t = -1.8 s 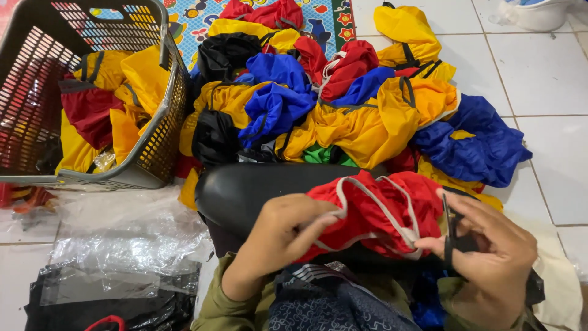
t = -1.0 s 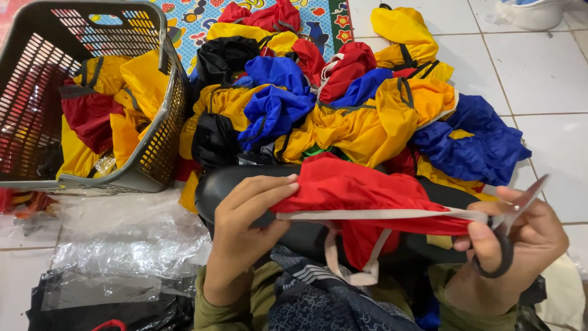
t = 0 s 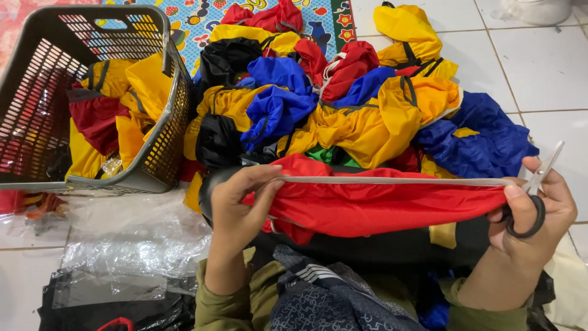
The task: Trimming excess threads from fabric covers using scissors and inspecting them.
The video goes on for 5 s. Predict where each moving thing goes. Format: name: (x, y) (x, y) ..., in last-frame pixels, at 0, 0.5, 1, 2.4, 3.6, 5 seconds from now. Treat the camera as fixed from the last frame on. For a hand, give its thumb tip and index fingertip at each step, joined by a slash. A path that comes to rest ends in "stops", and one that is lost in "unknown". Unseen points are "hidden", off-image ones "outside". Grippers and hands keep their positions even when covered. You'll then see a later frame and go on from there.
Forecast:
red fabric cover with grey trim: (372, 202) (379, 194) (373, 195) (330, 133) (322, 93) (318, 95)
black-handled scissors: (533, 193) (546, 217) (505, 226) (386, 110) (351, 107) (342, 115)
left hand: (278, 180)/(279, 171) (331, 217)/(323, 187) (344, 212)/(349, 204) (346, 92)/(351, 88) (327, 90)/(316, 94) (324, 89)/(313, 74)
right hand: (510, 184)/(521, 161) (523, 203)/(547, 189) (473, 206)/(517, 199) (360, 111)/(384, 90) (330, 120)/(347, 103) (344, 110)/(349, 102)

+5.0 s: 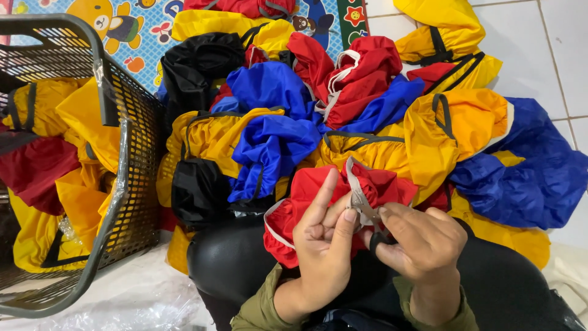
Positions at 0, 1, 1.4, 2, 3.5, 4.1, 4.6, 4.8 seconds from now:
red fabric cover with grey trim: (338, 204) (341, 199) (343, 199) (342, 197) (373, 314) outside outside outside
black-handled scissors: (375, 232) (373, 219) (375, 219) (379, 229) outside outside outside outside
left hand: (351, 213)/(331, 172) (355, 217)/(343, 185) (358, 216)/(348, 184) (356, 212)/(356, 187) (309, 327)/(323, 315) outside outside outside
right hand: (377, 221)/(384, 211) (389, 216)/(379, 208) (384, 212)/(380, 205) (366, 212)/(384, 212) outside outside outside outside

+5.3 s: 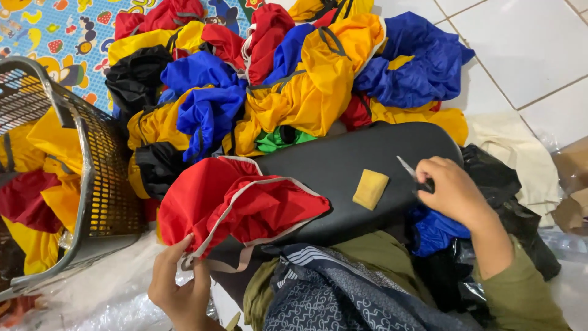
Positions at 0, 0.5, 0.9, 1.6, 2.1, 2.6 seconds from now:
red fabric cover with grey trim: (237, 207) (234, 206) (230, 214) (244, 206) (260, 197) (278, 154)
black-handled scissors: (416, 177) (365, 191) (344, 101) (488, 206) (499, 206) (499, 206)
yellow sponge: (370, 189) (359, 196) (333, 109) (477, 202) (500, 209) (500, 209)
left hand: (187, 255)/(189, 240) (194, 252)/(189, 239) (185, 274)/(182, 248) unknown
right hand: (420, 194)/(425, 187) (372, 199)/(373, 192) (351, 118)/(362, 112) (476, 216)/(485, 216) (353, 246)/(343, 199) (410, 101)/(417, 122)

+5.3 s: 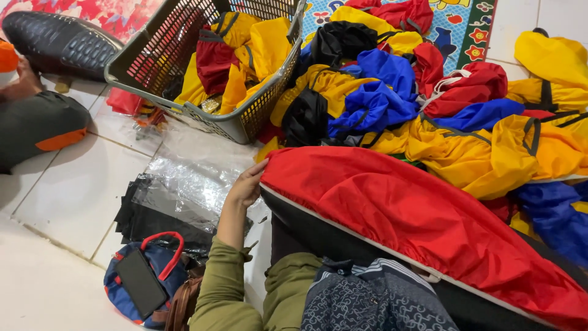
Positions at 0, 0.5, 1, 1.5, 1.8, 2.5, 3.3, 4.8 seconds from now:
red fabric cover with grey trim: (413, 221) (411, 219) (420, 221) (430, 230) (420, 228) (416, 215) (426, 227) (436, 235)
left hand: (266, 171)/(266, 159) (271, 195)/(271, 182) (246, 187)/(246, 185) (443, 189)/(442, 177) (440, 200)/(436, 191) (445, 289)/(456, 257) (417, 307)/(445, 302) (372, 242)/(374, 234)

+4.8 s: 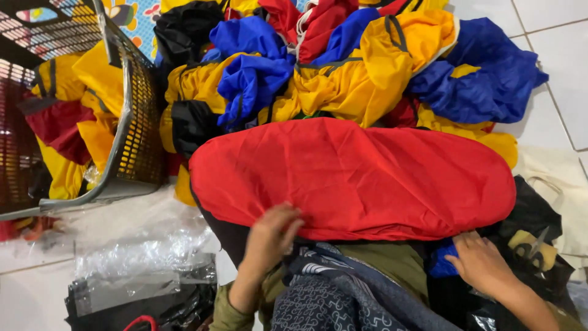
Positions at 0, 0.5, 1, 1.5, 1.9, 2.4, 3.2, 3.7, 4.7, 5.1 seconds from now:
red fabric cover with grey trim: (349, 182) (350, 183) (342, 193) (347, 187) (342, 190) (339, 193) (341, 188) (341, 188) (346, 195) (345, 194)
black-handled scissors: (533, 250) (533, 250) (533, 250) (533, 250) (534, 253) (547, 257) (176, 242) (217, 258) stops
yellow sponge: (533, 249) (533, 249) (533, 249) (533, 249) (538, 275) (484, 254) (363, 207) (357, 181) (409, 162) (325, 213)
left hand: (301, 223)/(299, 214) (208, 174)/(196, 172) (184, 202)/(175, 198) (264, 202)/(244, 185) (311, 227)/(310, 222) (306, 242)/(303, 245) (182, 234)/(172, 230) (207, 222)/(180, 228) (329, 229)/(329, 225) (340, 235)/(331, 242)
right hand: (447, 260)/(453, 236) (520, 192)/(528, 186) (475, 189)/(495, 171) (528, 232)/(550, 241) (507, 244)/(526, 256) (558, 223)/(558, 230) (371, 199)/(381, 175) (360, 188)/(361, 170) (406, 168)/(413, 165) (326, 219)/(326, 209)

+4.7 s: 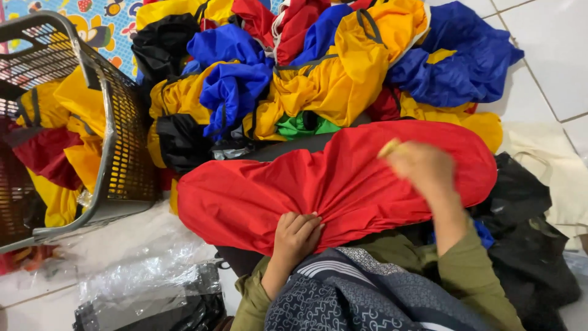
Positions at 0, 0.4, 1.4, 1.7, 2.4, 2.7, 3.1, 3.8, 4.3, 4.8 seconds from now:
red fabric cover with grey trim: (335, 188) (333, 187) (330, 186) (323, 189) (327, 190) (324, 190) stops
yellow sponge: (390, 149) (315, 208) (336, 155) (348, 144) (491, 140) (361, 187) (539, 145) (444, 161) (476, 131) (424, 146)
left hand: (322, 224)/(322, 220) (333, 229)/(324, 236) (284, 144)/(276, 142) (268, 146)/(259, 154) (275, 146)/(264, 151) (273, 139)/(265, 128) (324, 202)/(308, 160) (296, 176)/(291, 176) (298, 177)/(295, 177) (301, 180)/(294, 176)
right hand: (391, 156)/(399, 152) (318, 214)/(317, 205) (338, 163)/(346, 148) (352, 142)/(358, 138) (487, 131)/(499, 144) (359, 197)/(358, 179) (533, 146)/(557, 146) (431, 167)/(454, 162) (473, 131)/(492, 132) (431, 138)/(443, 138)

